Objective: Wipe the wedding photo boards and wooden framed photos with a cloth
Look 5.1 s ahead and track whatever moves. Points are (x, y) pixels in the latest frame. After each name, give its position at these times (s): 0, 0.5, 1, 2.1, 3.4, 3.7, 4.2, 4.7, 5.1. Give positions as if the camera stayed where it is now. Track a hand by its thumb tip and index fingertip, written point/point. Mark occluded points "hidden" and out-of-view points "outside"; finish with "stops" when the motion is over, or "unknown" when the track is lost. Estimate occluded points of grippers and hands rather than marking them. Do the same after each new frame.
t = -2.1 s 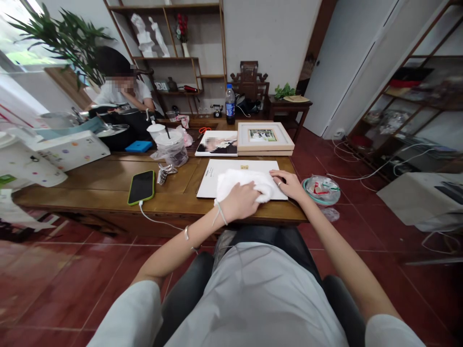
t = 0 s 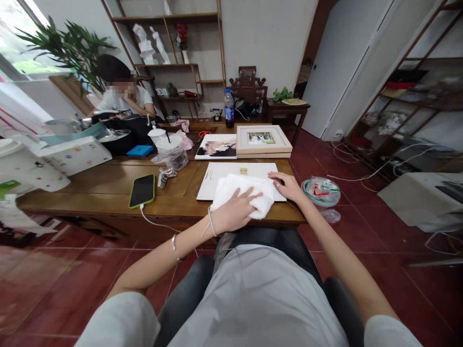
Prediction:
white folded cloth: (243, 195) (238, 168) (216, 191) (213, 191) (220, 196) (221, 174) (225, 181) (224, 181) (236, 169)
left hand: (249, 214)/(259, 211) (247, 175)/(244, 173) (219, 208)/(224, 207) (214, 207)/(217, 209) (219, 215)/(226, 216) (231, 187)/(228, 186) (226, 196)/(233, 192) (229, 196)/(234, 192) (247, 180)/(252, 175)

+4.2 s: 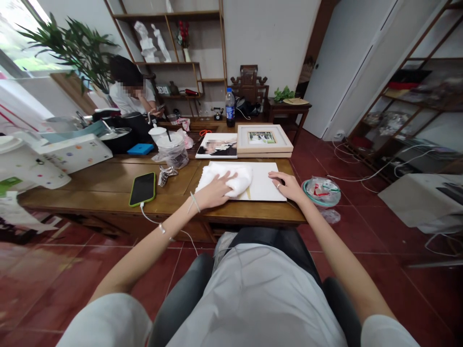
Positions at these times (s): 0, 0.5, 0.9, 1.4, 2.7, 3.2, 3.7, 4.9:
white folded cloth: (225, 180) (225, 180) (236, 169) (235, 195) (245, 190) (259, 164) (250, 196) (244, 194)
left hand: (226, 195)/(234, 192) (229, 195)/(234, 191) (247, 180)/(252, 174) (240, 215)/(249, 211) (257, 202)/(258, 199) (276, 171)/(270, 172) (268, 212)/(265, 208) (259, 208)/(262, 202)

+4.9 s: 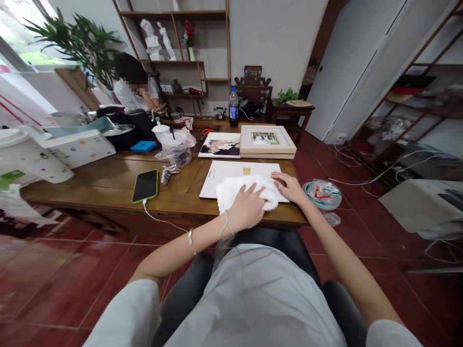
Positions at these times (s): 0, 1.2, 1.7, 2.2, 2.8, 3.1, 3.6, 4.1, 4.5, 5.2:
white folded cloth: (247, 194) (244, 179) (238, 166) (234, 197) (225, 165) (216, 192) (221, 175) (216, 167) (214, 194) (222, 164)
left hand: (261, 209)/(264, 203) (258, 193)/(261, 188) (249, 175)/(247, 173) (242, 216)/(249, 212) (236, 174)/(236, 173) (223, 207)/(230, 206) (226, 189)/(231, 190) (225, 174)/(223, 174) (215, 211)/(220, 211) (234, 172)/(234, 170)

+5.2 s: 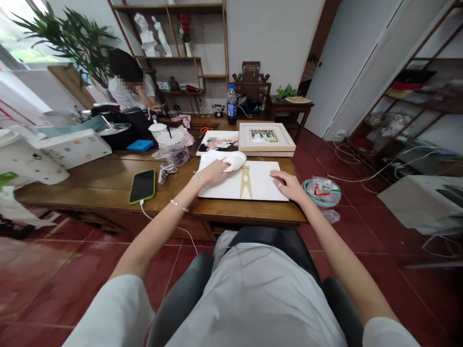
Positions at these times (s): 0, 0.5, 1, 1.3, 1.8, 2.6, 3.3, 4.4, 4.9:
white folded cloth: (221, 163) (221, 194) (223, 167) (227, 177) (225, 173) (244, 194) (255, 174) (259, 162) (248, 188)
left hand: (233, 171)/(232, 169) (219, 214)/(226, 211) (240, 178)/(241, 170) (239, 191)/(245, 186) (235, 184)/(239, 184) (254, 213)/(262, 210) (271, 189)/(273, 184) (279, 169)/(277, 169) (263, 204)/(265, 199)
right hand: (275, 180)/(268, 176) (275, 181)/(268, 176) (275, 181)/(268, 176) (275, 180)/(268, 176) (274, 181)/(268, 176) (275, 180)/(268, 176) (280, 173)/(274, 165) (275, 181)/(268, 176) (276, 181)/(267, 177)

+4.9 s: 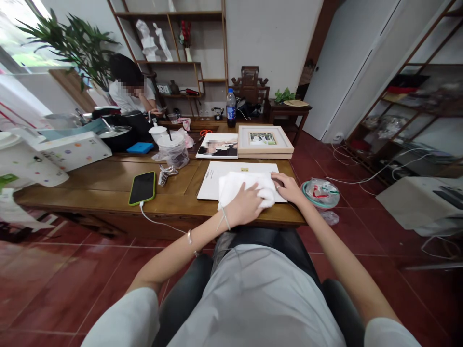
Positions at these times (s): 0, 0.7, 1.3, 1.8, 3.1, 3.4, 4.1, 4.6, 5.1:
white folded cloth: (247, 190) (245, 169) (247, 198) (230, 166) (220, 166) (218, 189) (220, 167) (222, 189) (225, 171)
left hand: (262, 205)/(264, 201) (265, 179)/(264, 174) (260, 215)/(266, 211) (248, 171)/(243, 171) (230, 173)/(231, 169) (218, 206)/(225, 204) (232, 176)/(229, 172) (225, 210)/(232, 203) (243, 184)/(240, 176)

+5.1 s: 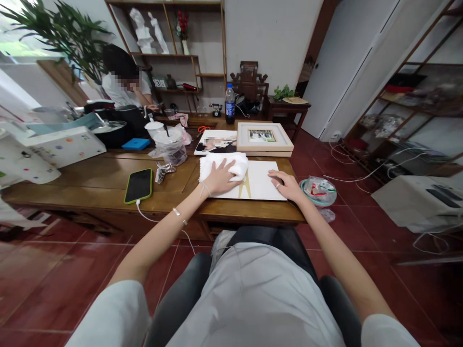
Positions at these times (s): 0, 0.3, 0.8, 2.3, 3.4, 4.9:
white folded cloth: (224, 169) (226, 170) (222, 187) (243, 174) (244, 171) (242, 167)
left hand: (242, 182)/(239, 174) (241, 180)/(243, 176) (235, 202)/(241, 198) (262, 187)/(260, 181) (263, 179)/(263, 176) (262, 176)/(258, 173)

